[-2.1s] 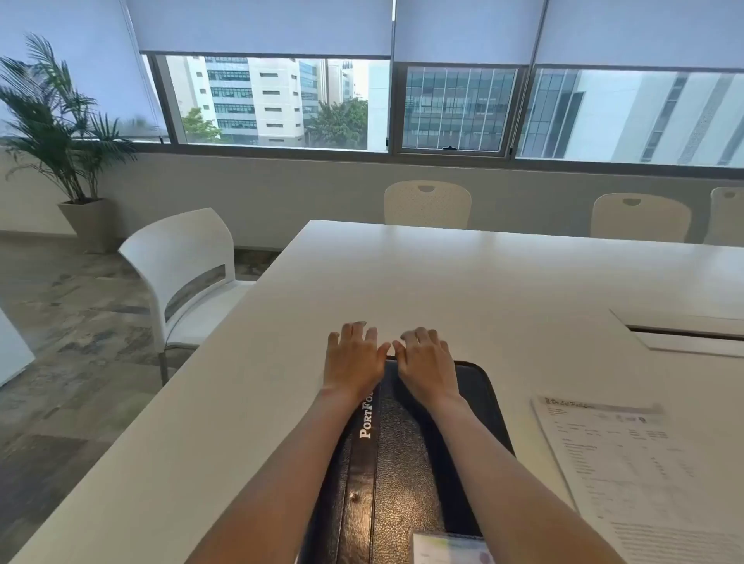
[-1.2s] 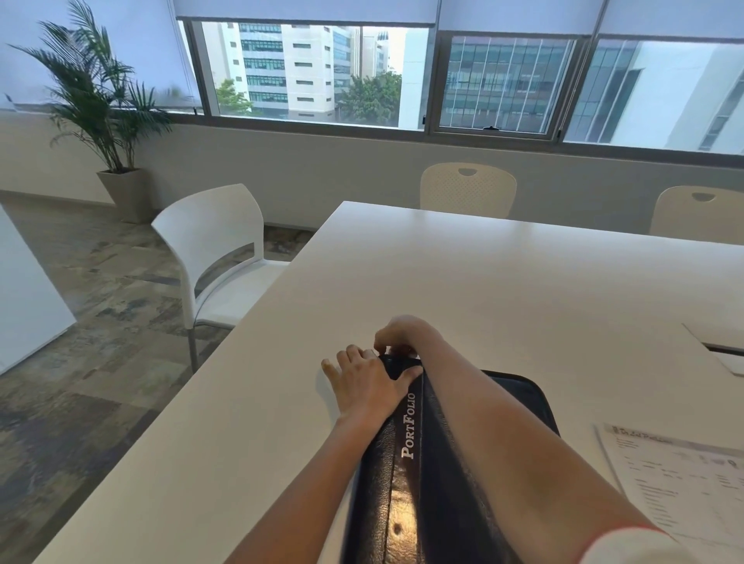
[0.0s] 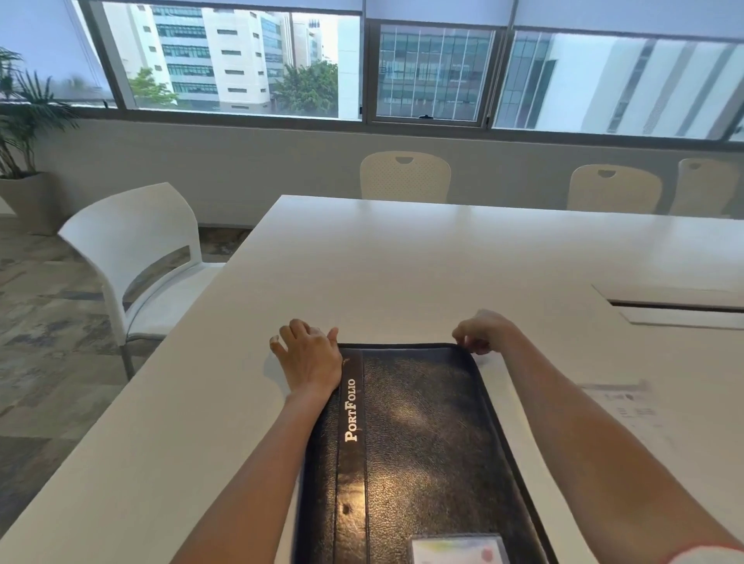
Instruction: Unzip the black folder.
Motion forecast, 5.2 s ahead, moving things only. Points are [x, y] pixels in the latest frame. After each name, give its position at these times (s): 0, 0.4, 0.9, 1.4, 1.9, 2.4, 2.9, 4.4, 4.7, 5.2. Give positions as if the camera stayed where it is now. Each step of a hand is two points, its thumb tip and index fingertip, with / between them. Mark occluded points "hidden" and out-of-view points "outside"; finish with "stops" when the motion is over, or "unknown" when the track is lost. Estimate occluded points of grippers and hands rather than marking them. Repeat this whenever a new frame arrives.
black zippered portfolio folder: [409, 471] [407, 471] [400, 470] [400, 468] [403, 465] [413, 475] [408, 472] [414, 449] stops
left hand: [330, 328]/[311, 337] [377, 330]/[367, 330] [459, 344]/[453, 342] [458, 342]/[453, 343] [459, 337]/[452, 337] [515, 386]/[511, 364] [533, 462]/[519, 448] outside outside outside
right hand: [464, 345]/[466, 344] [485, 352]/[473, 348] [477, 356]/[463, 354] [484, 373]/[487, 377] [512, 438]/[508, 436] [539, 499]/[533, 492] [544, 505]/[541, 505] [548, 550]/[554, 533] [533, 548]/[509, 500] outside/[483, 521]

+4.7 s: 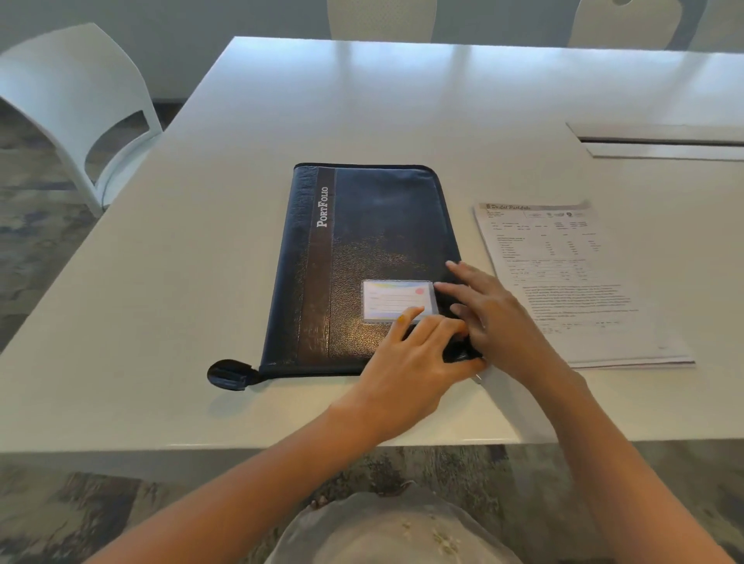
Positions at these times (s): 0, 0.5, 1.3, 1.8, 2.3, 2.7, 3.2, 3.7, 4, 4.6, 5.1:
left hand: [445, 365]/[479, 358] [452, 358]/[466, 368] [449, 381]/[419, 385] [449, 379]/[438, 385] [446, 382]/[432, 389] [444, 387]/[432, 393] [314, 389]/[300, 396] [260, 387]/[241, 391] [226, 400]/[206, 407] [251, 367]/[216, 340] [406, 360]/[374, 284]
right hand: [453, 307]/[440, 278] [437, 334]/[416, 291] [437, 324]/[415, 292] [420, 336]/[405, 294] [450, 377]/[416, 330] [457, 368]/[425, 337] [472, 364]/[438, 330] [469, 360]/[439, 330] [470, 360]/[439, 329] [466, 345]/[439, 315] [463, 285]/[466, 265]

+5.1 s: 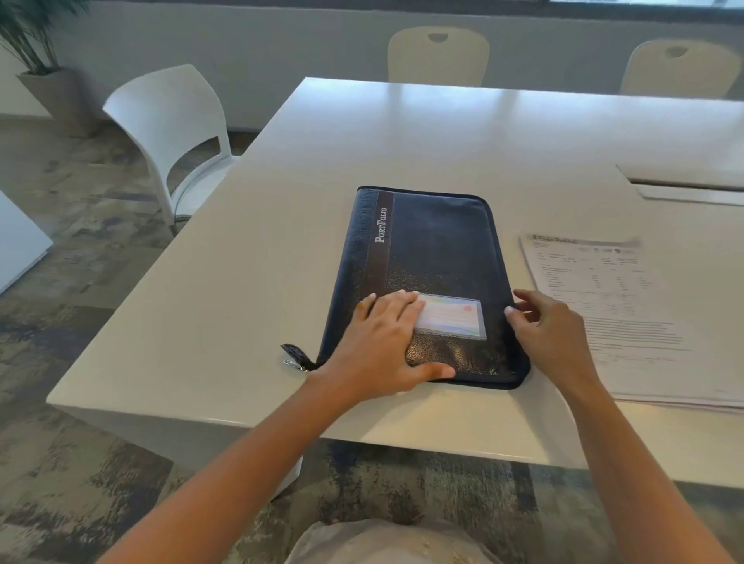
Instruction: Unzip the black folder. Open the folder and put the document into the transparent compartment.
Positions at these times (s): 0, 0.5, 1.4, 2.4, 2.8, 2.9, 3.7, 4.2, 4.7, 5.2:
black zippered portfolio folder: [421, 277] [427, 267] [306, 274] [317, 275] [319, 273] [320, 271] [341, 267] stops
printed paper document: [622, 314] [622, 314] [622, 314] [622, 314] [622, 314] [622, 314] [596, 324] [621, 301] [712, 181] [676, 210]
left hand: [453, 370]/[424, 298] [472, 361]/[458, 288] [222, 237]/[205, 208] [232, 296]/[215, 262] [263, 287]/[228, 267] [286, 276]/[247, 249] [562, 338]/[535, 293] [569, 303]/[541, 267] [632, 176]/[674, 166] [614, 197]/[640, 192]
right hand: [509, 307]/[512, 289] [533, 257]/[526, 246] [272, 250]/[262, 199] [388, 310]/[417, 284] [413, 315]/[442, 286] [420, 312]/[449, 283] [652, 306]/[702, 319] [694, 291]/[678, 277] outside [714, 252]/[702, 230]

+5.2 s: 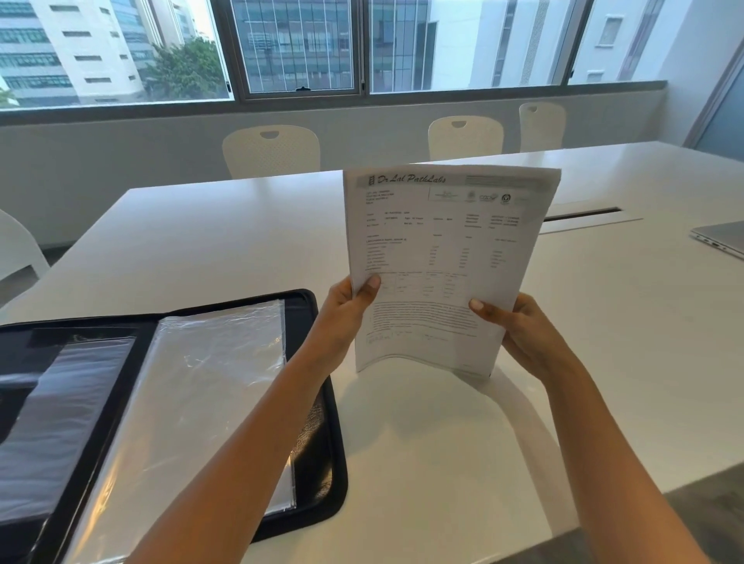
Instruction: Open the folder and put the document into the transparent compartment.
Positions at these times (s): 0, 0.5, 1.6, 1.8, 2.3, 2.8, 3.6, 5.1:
black zippered portfolio folder: [105, 433] [105, 433] [107, 436] [105, 434] [122, 392] [145, 371] [159, 366] [154, 368]
printed paper document: [439, 273] [407, 230] [426, 276] [423, 281] [398, 279] [375, 290] [390, 302] [377, 331]
left hand: [377, 278]/[394, 271] [363, 262]/[367, 245] [346, 321]/[290, 308] [337, 324]/[300, 307] [347, 389]/[341, 352] [289, 497]/[315, 446] [303, 391]/[266, 391] [288, 370]/[275, 382]
right hand: [471, 306]/[461, 286] [499, 304]/[490, 280] [463, 316]/[470, 297] [458, 318]/[465, 301] [435, 316]/[441, 297] [414, 329]/[422, 310] [424, 341]/[432, 321] [436, 321]/[427, 309]

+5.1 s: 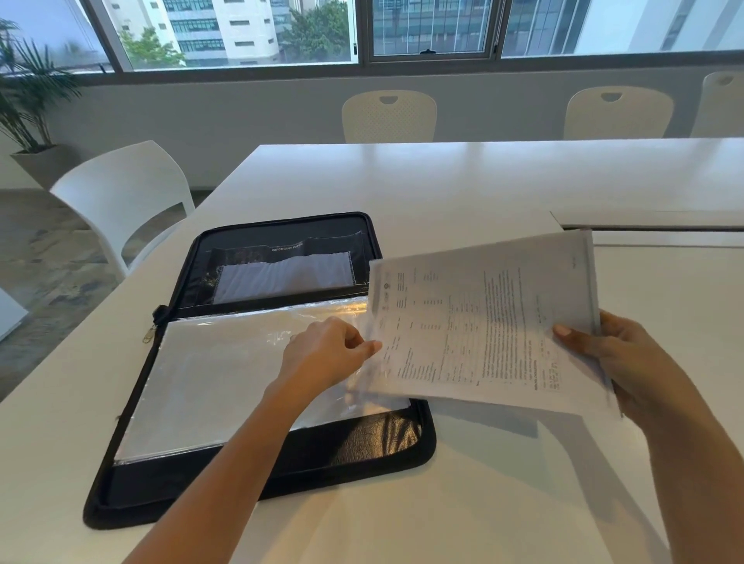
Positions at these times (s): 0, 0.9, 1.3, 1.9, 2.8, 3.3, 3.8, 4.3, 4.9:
printed paper document: [482, 326] [484, 320] [467, 322] [465, 329] [345, 357] [317, 362] [262, 372] [248, 373] [252, 372]
left hand: [381, 342]/[365, 350] [359, 279]/[355, 290] [387, 302]/[372, 310] [388, 401]/[393, 371] [401, 409]/[383, 360] [403, 415]/[408, 405] [413, 410]/[414, 403] [412, 401]/[413, 402] [404, 410]/[409, 411]
right hand: [555, 329]/[545, 314] [555, 325]/[538, 322] [535, 315]/[523, 308] [528, 323]/[520, 320] [435, 324]/[435, 323] [424, 332]/[421, 327] [383, 330]/[380, 330] [368, 338]/[372, 333] [396, 351]/[402, 344]

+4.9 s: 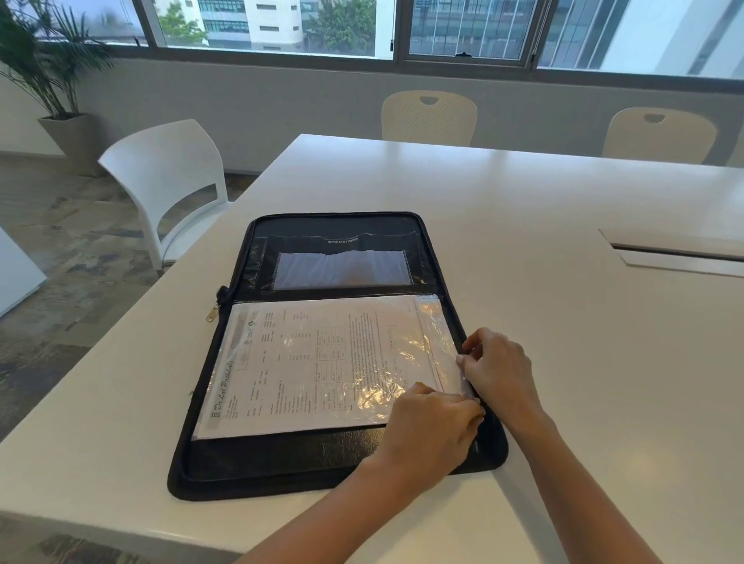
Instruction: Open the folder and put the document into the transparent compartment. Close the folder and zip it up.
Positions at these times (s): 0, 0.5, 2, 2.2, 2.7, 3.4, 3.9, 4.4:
black zippered portfolio folder: [331, 307] [332, 304] [329, 331] [333, 331] [343, 339] [337, 340] [325, 331] [426, 309]
printed paper document: [325, 361] [335, 362] [398, 353] [402, 345] [413, 340] [403, 335] stops
left hand: [481, 413]/[481, 414] [323, 298]/[321, 287] [397, 370]/[369, 322] [400, 376]/[374, 325] [326, 365]/[327, 314] [209, 300]/[179, 306] [234, 193]/[260, 195] [445, 296]/[431, 262]
right hand: [459, 354]/[466, 347] [481, 410]/[494, 406] [433, 370]/[453, 340] [444, 358]/[455, 327] [451, 337]/[456, 314] [323, 338]/[330, 310] [309, 304]/[321, 275] [539, 243]/[484, 239]

